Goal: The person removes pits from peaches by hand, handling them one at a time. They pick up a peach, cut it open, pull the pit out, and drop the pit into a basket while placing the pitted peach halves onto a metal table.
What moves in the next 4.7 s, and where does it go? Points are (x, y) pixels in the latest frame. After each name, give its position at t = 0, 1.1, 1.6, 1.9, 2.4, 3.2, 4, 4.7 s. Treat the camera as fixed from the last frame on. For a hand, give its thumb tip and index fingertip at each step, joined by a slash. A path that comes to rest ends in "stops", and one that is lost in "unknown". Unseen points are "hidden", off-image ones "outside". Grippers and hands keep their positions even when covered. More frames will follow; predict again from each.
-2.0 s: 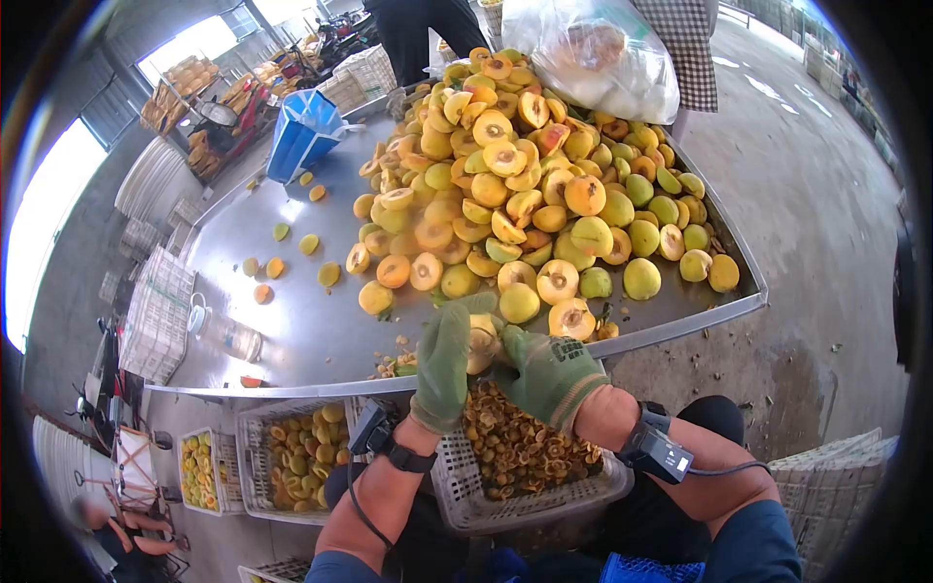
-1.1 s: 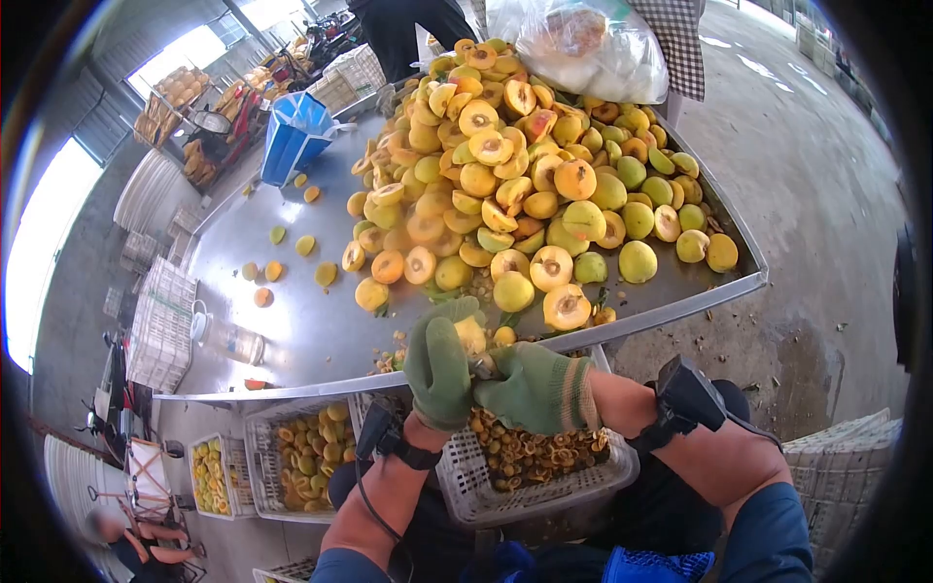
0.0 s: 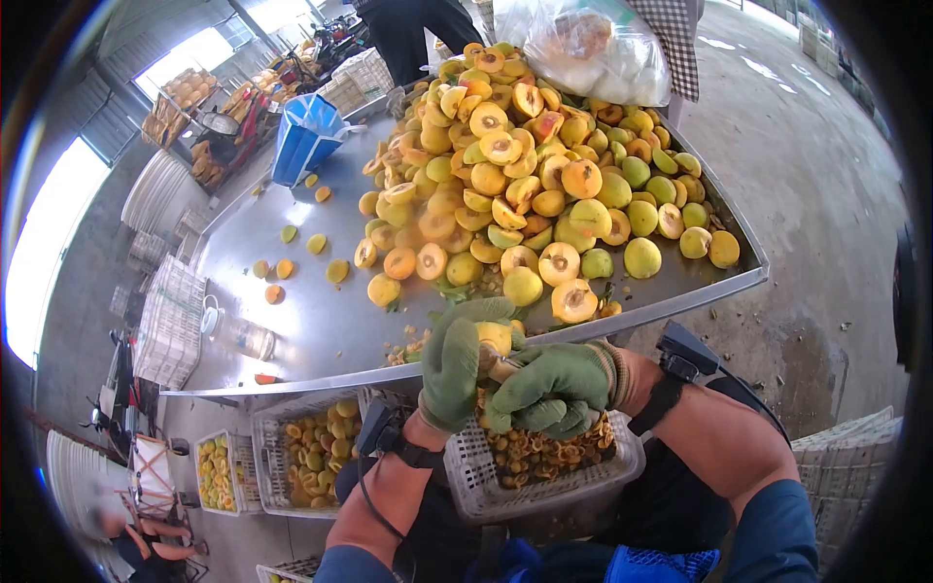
metal pitting knife: (503, 367) (467, 473) (501, 465) (518, 480) (542, 426) (533, 336) (511, 301) (493, 339)
yellow peach half: (491, 343) (450, 438) (386, 449) hidden hidden hidden hidden hidden
yellow peach half: (430, 261) (430, 261) (430, 261) (430, 261) (430, 261) (436, 276) (476, 335) (476, 339)
left hand: (466, 331)/(496, 311) (414, 420)/(466, 406) (387, 419)/(389, 419) (310, 390)/(306, 386) (411, 266)/(386, 247) (451, 281)/(430, 267) (437, 308)/(476, 298) (451, 324)/(470, 304)
right hand: (506, 400)/(508, 423) (471, 494)/(459, 455) (497, 493)/(494, 468) (517, 509)/(531, 482) (540, 451)/(565, 438) (528, 359)/(547, 351) (494, 324)/(501, 321) (495, 363)/(508, 346)

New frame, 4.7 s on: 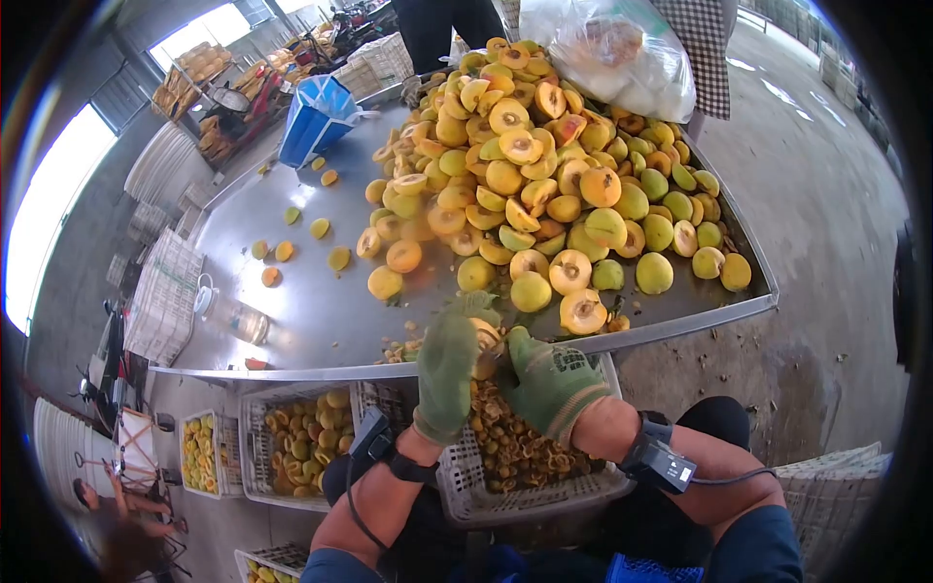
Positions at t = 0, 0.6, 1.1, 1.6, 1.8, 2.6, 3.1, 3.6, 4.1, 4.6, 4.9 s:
metal pitting knife: (500, 347) (495, 386) (526, 398) (518, 416) (521, 430) (534, 504) (513, 493) (508, 484) (500, 502) (525, 407) (500, 353)
yellow peach half: (483, 345) (487, 353) (510, 375) (514, 393) (517, 404) (533, 464) (498, 441) (417, 449) hidden hidden hidden
yellow peach half: (385, 283) (385, 283) (385, 283) (385, 283) (385, 283) (385, 283) (385, 283) (385, 283) (385, 283) (378, 297) (425, 317)
left hand: (459, 328)/(478, 308) (475, 338)/(479, 312) (513, 365)/(531, 350) (525, 376)/(538, 371) (528, 390)/(539, 378) (525, 461)/(546, 423) (469, 416)/(516, 400) (373, 425)/(429, 416) (320, 370)/(304, 358) (381, 276)/(386, 276) (445, 345)/(447, 310)
right hand: (500, 371)/(515, 355) (496, 401)/(500, 390) (529, 429)/(533, 433) (511, 440)/(509, 429) (523, 468)/(525, 466) (533, 534)/(549, 541) (510, 523)/(501, 531) (502, 475)/(515, 511) (491, 536)/(518, 515) (526, 434)/(535, 426) (500, 374)/(519, 370)

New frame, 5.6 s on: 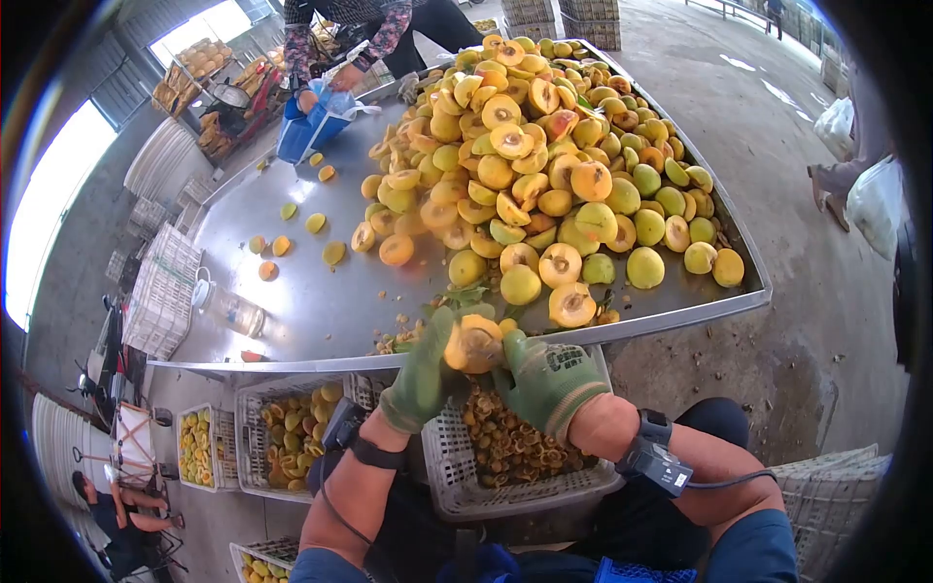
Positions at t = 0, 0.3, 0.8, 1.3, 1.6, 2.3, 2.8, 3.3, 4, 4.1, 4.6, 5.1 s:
metal pitting knife: (499, 357) (493, 362) (494, 369) (495, 370) (495, 370) (495, 372) (503, 390) (505, 401) (471, 497) (486, 535) (523, 453) (521, 355)
yellow peach half: (474, 345) (474, 349) (477, 357) (483, 360) (484, 362) (480, 362) (486, 362) (486, 374) (379, 424) hidden hidden hidden
yellow-green peach half: (466, 268) (466, 268) (466, 268) (466, 268) (466, 268) (466, 268) (466, 268) (466, 268) (466, 268) (466, 268) (466, 268) (432, 256)
left hand: (466, 336)/(484, 321) (471, 332)/(488, 322) (480, 347)/(490, 337) (497, 376)/(492, 347) (498, 370)/(495, 348) (479, 346)/(492, 345) (491, 350)/(496, 345) (498, 369)/(509, 351) (384, 420)/(377, 390) (317, 419)/(303, 412) (461, 267)/(447, 261) (445, 262)/(451, 252)
right hand: (500, 366)/(514, 353) (497, 376)/(513, 361) (504, 392)/(510, 375) (516, 379)/(517, 365) (512, 382)/(518, 369) (502, 392)/(512, 374) (505, 409)/(503, 396) (509, 435)/(525, 443) (466, 516)/(495, 525) (481, 567)/(489, 544) (518, 470)/(540, 461) (517, 376)/(531, 373)

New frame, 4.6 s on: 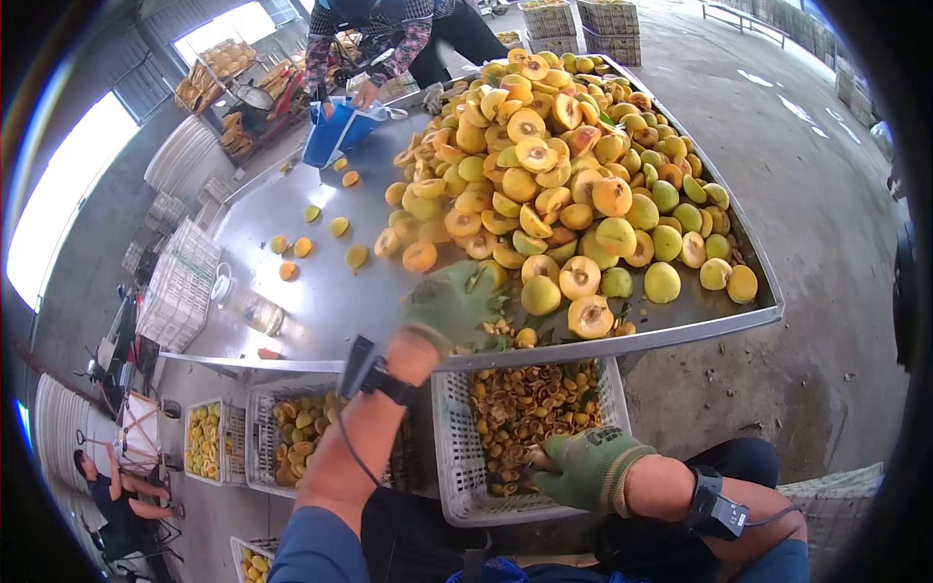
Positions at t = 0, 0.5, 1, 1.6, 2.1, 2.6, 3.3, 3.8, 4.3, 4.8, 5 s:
metal pitting knife: (538, 458) (541, 361) (530, 337) (523, 353) (519, 356) (519, 361) (523, 361) (523, 361) (524, 366) (524, 380) (532, 386)
yellow-green peach half: (490, 274) (457, 263) (498, 325) (502, 343) (502, 346) (506, 344) (506, 344) (502, 343) (501, 347) (507, 358) (510, 362)
left hand: (485, 275)/(471, 269) (470, 269)/(475, 260) (477, 300)/(511, 293) (517, 347)/(517, 310) (494, 318)/(508, 313) (500, 323)/(510, 311) (506, 325)/(511, 310) (500, 326)/(503, 307) (504, 330)/(505, 311) (509, 348)/(511, 324) (519, 354)/(521, 334)
right hand: (533, 473)/(554, 466) (537, 381)/(550, 380) (526, 356)/(543, 353) (526, 372)/(538, 348) (522, 373)/(535, 355) (518, 384)/(535, 365) (524, 380)/(537, 363) (519, 382)/(528, 377) (522, 382)/(527, 375) (519, 400)/(525, 404) (519, 412)/(523, 433)

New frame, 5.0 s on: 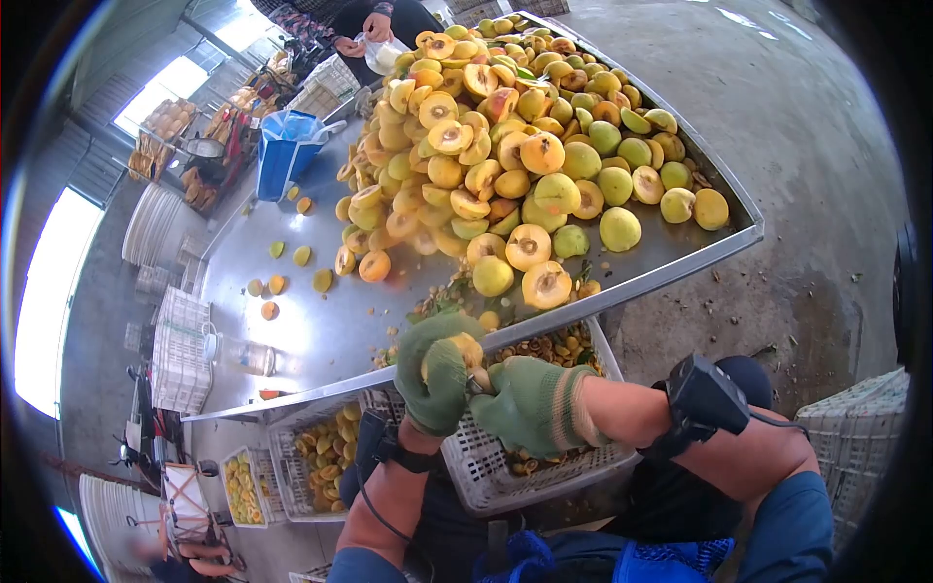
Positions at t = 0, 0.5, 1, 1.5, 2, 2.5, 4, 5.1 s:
metal pitting knife: (480, 379) (476, 391) (466, 414) (453, 474) (496, 505) (538, 390) (448, 329) (470, 353)
yellow-green peach half: (459, 357) (467, 367) (460, 389) (413, 430) hidden hidden hidden hidden
yellow-green peach half: (493, 277) (493, 277) (493, 277) (493, 277) (493, 277) (486, 266) (468, 370) (460, 349)
left hand: (457, 351)/(457, 329) (442, 355)/(466, 334) (435, 364)/(474, 356) (355, 405)/(429, 387) (313, 424)/(304, 417) (500, 276)/(475, 252) (434, 343)/(468, 327) (428, 332)/(450, 319)
right hand: (470, 408)/(484, 427) (476, 432)/(494, 452) (454, 453)/(473, 462) (465, 485)/(495, 532) (491, 546)/(505, 503) (534, 416)/(555, 397) (442, 337)/(438, 317) (475, 378)/(488, 361)

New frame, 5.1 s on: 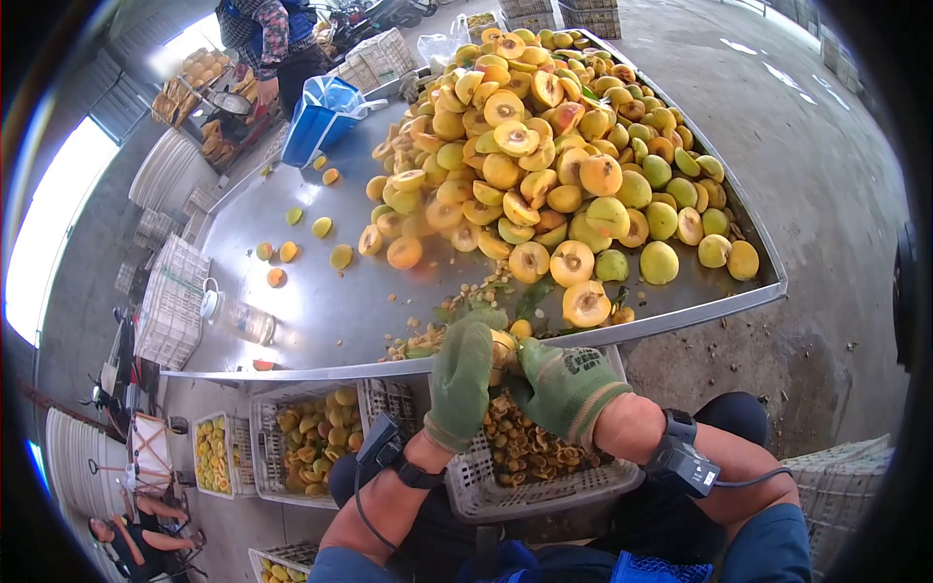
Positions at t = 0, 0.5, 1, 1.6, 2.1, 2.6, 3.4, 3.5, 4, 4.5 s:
metal pitting knife: (512, 360) (511, 362) (510, 375) (511, 379) (513, 382) (505, 381) (511, 394) (503, 383) (493, 394) (504, 475)
yellow-green peach half: (499, 354) (499, 357) (496, 362) (494, 364) (478, 360) (499, 360) (511, 369) (498, 364) (494, 376) (384, 401)
left hand: (477, 333)/(497, 323) (475, 335)/(495, 325) (475, 342)/(493, 331) (490, 359)/(496, 336) (483, 351)/(487, 331) (481, 346)/(495, 329) (497, 356)/(515, 336) (466, 337)/(509, 328) (459, 344)/(511, 343) (375, 376)/(393, 365)
right hand: (513, 386)/(528, 370) (514, 389)/(525, 371) (507, 399)/(517, 384) (508, 404)/(506, 397) (497, 403)/(502, 404) (503, 403)/(512, 397) (514, 431)/(502, 437) (512, 414)/(507, 430) (505, 401)/(503, 451) (497, 500)/(517, 508)

